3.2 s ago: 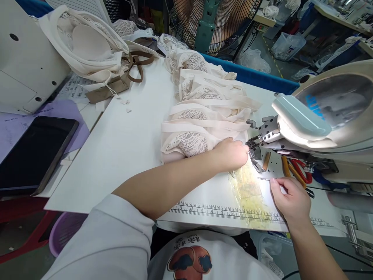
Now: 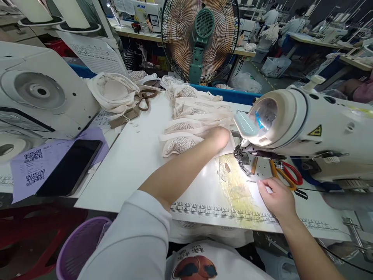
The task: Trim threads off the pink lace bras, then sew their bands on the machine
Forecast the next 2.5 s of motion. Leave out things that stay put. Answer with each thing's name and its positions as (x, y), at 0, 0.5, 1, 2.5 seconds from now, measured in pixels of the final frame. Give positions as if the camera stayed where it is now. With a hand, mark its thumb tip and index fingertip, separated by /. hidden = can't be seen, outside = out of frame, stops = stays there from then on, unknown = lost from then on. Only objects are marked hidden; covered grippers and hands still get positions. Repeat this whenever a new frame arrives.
pink lace bra: (188, 143) hidden hidden (201, 152)
right hand: (258, 182)/(260, 189) (259, 182)/(260, 189) (258, 183)/(260, 189) (288, 206)/(287, 217)

